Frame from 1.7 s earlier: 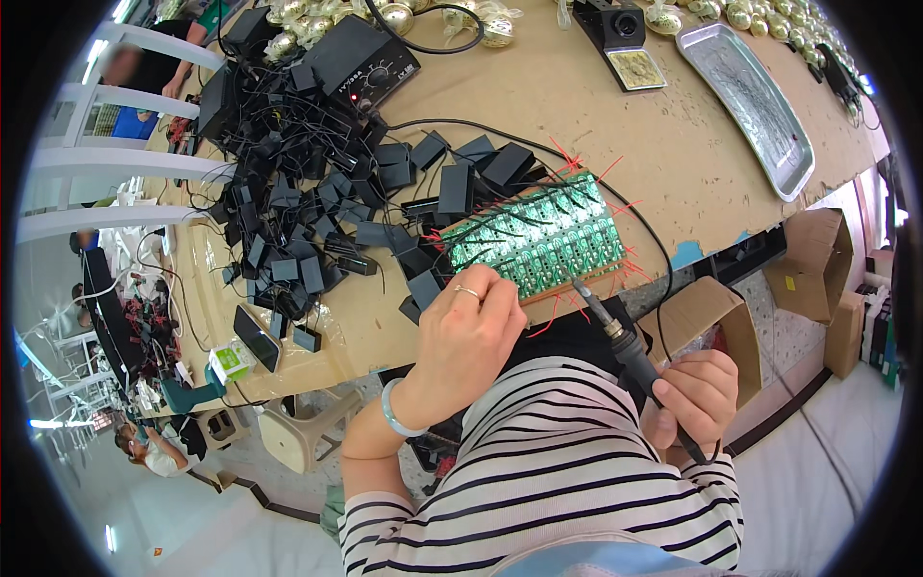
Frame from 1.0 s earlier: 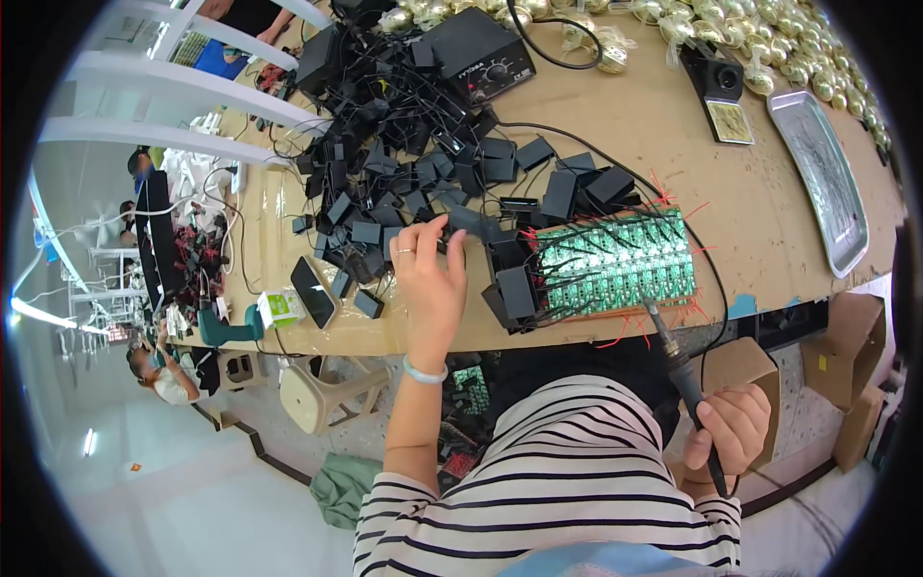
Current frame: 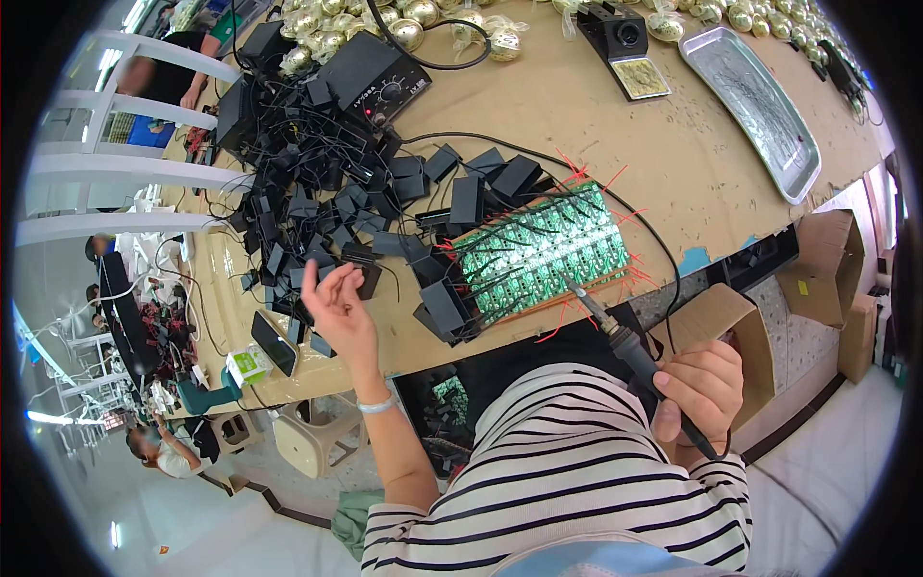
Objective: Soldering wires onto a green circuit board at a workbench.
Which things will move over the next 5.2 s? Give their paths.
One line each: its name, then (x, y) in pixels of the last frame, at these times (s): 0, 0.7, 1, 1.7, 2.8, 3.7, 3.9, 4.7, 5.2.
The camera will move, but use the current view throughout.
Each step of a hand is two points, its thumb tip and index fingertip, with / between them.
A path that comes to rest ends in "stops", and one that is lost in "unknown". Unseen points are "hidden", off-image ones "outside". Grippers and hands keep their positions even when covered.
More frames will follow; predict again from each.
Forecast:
soldering iron: (630, 352) (628, 337) (623, 335) (600, 345) (645, 351) (620, 357) (616, 358) (660, 353) (668, 356)
small black box with wires: (366, 281) hidden hidden hidden (474, 311) (439, 303) stops
left hand: (357, 276)/(332, 256) (472, 270)/(500, 246) (521, 283)/(526, 273) (529, 280)/(520, 283) (495, 311)/(526, 281) (526, 309)/(539, 289) (528, 314)/(538, 292) (520, 307)/(539, 284) (529, 295)/(536, 264)
right hand: (656, 403)/(663, 372) (659, 371)/(656, 355) (654, 364)/(647, 349) (618, 390)/(618, 376) (673, 400)/(673, 375) (648, 397)/(644, 378) (640, 398)/(638, 381) (683, 405)/(680, 383) (682, 412)/(690, 376)

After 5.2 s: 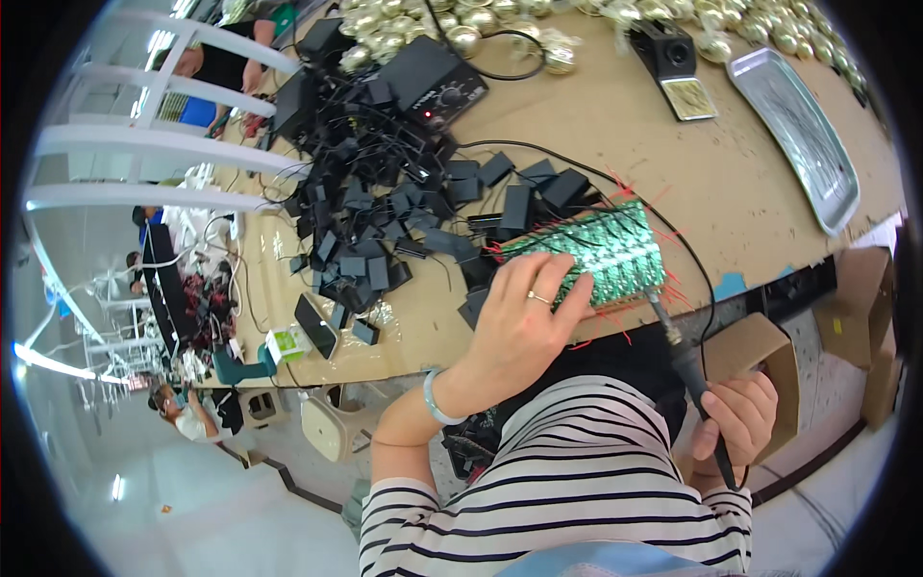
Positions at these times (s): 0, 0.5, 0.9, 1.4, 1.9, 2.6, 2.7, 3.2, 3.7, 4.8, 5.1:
soldering iron: (689, 371) (683, 358) (687, 355) (664, 336) (651, 343) (648, 340) (661, 348) (676, 351) (674, 352) (654, 365) (652, 365)
small black box with wires: hidden hidden (396, 267) hidden hidden hidden hidden hidden hidden (518, 277) (518, 277)
left hand: (562, 301)/(571, 271) (452, 231)/(463, 211) (389, 214)/(393, 211) (568, 271)/(574, 262) (579, 271)/(581, 265) (576, 277)/(571, 273) (577, 278)/(571, 275) (576, 275)/(569, 275) (581, 318)/(596, 293) (569, 309)/(584, 294) (573, 309)/(586, 295)
right hand: (697, 427)/(709, 393) (697, 412)/(705, 379) (703, 399)/(707, 376) (690, 372)/(687, 359) (680, 375)/(673, 360) (675, 376)/(670, 362) (688, 387)/(684, 371) (696, 398)/(698, 378) (697, 397)/(697, 378) (678, 403)/(676, 387) (670, 418)/(676, 392)

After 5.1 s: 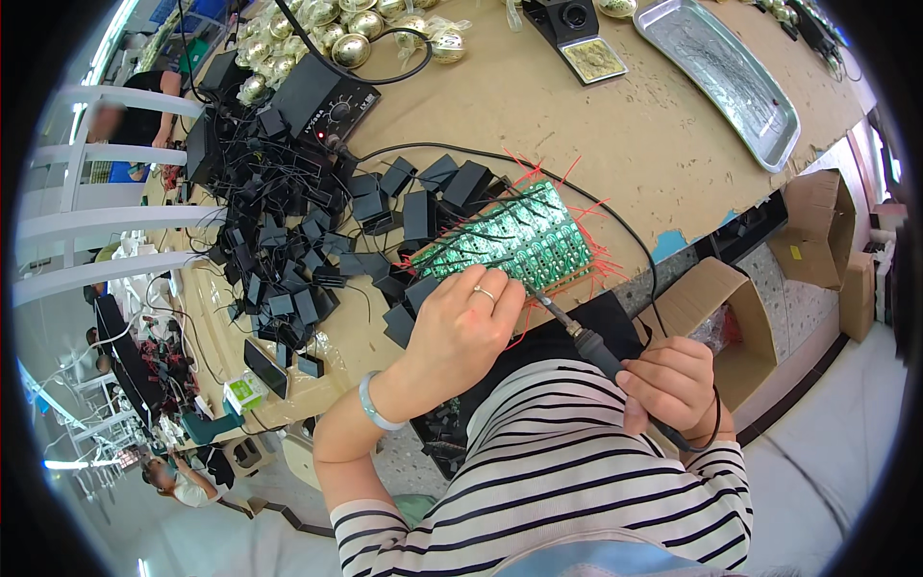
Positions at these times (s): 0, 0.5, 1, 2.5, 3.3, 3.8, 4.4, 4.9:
soldering iron: (596, 352) (624, 350) (649, 332) (601, 324) (655, 332) (652, 331) (636, 337) (615, 349)
left hand: (502, 307)/(512, 292) (498, 305)/(507, 292) (342, 255)/(351, 227) (486, 265)/(499, 251) (486, 268)/(495, 259) (412, 239)/(438, 202) (449, 270)/(486, 257) (520, 283)/(525, 274)
right hand: (626, 402)/(628, 374) (649, 405)/(653, 375) (685, 379)/(681, 358) (635, 354)/(626, 343) (678, 388)/(680, 358) (684, 379)/(681, 357) (666, 384)/(666, 362) (648, 386)/(646, 370)

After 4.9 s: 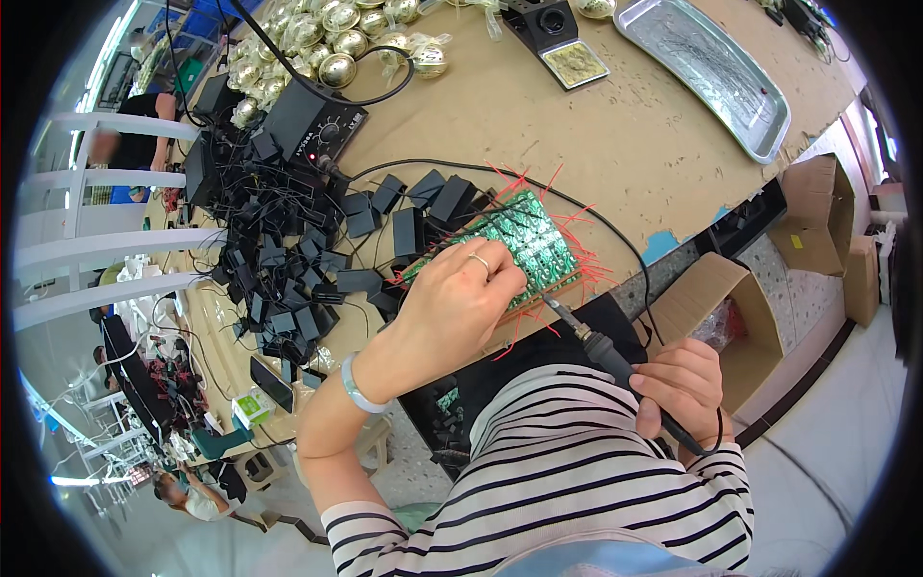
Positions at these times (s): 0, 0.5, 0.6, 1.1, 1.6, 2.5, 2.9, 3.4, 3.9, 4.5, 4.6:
soldering iron: (606, 355) (591, 359) (588, 361) (628, 347) (641, 348) (638, 347) (639, 337) (609, 325) (599, 324) (590, 330) (592, 331)
left hand: (509, 293)/(513, 284) (513, 292)/(513, 286) (515, 290)/(513, 285) (514, 286)/(510, 283) (513, 291)/(514, 284) (348, 234)/(346, 243) (359, 242)/(379, 224) (503, 265)/(504, 261) (507, 263)/(509, 253) (509, 254)/(504, 259) (507, 255)/(503, 259)
right hand: (640, 390)/(636, 375) (617, 406)/(615, 386) (604, 419)/(612, 392) (633, 437)/(658, 378) (669, 398)/(670, 374) (670, 394)/(669, 371) (672, 384)/(673, 362) (642, 357)/(638, 347) (637, 352)/(628, 341) (604, 387)/(611, 360) (615, 386)/(620, 362)

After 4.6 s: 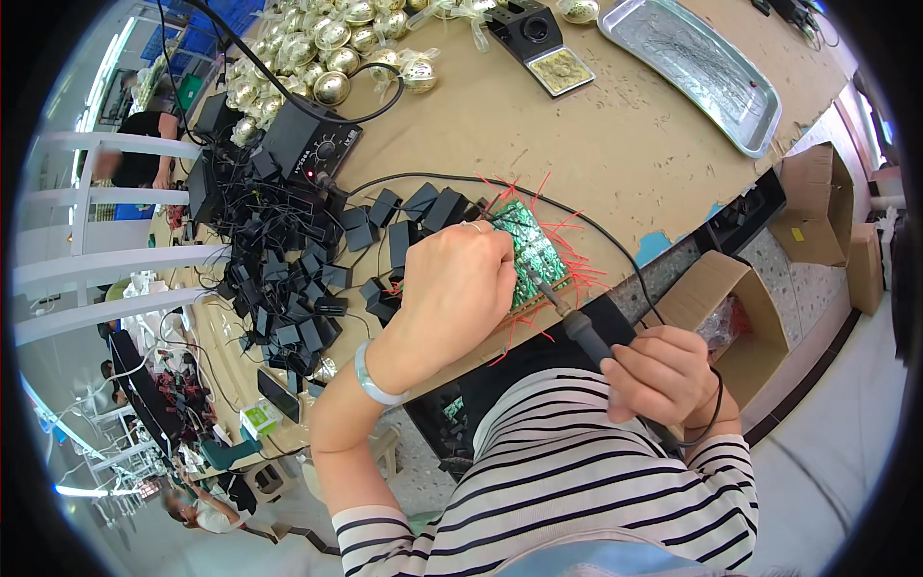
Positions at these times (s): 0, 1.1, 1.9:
soldering iron: (586, 335) (629, 342) (600, 352)
left hand: (500, 263)/(497, 267) (506, 256)/(513, 246) (517, 287)/(515, 284)
right hand: (610, 388)/(614, 364) (665, 388)/(664, 365) (639, 384)/(629, 372)

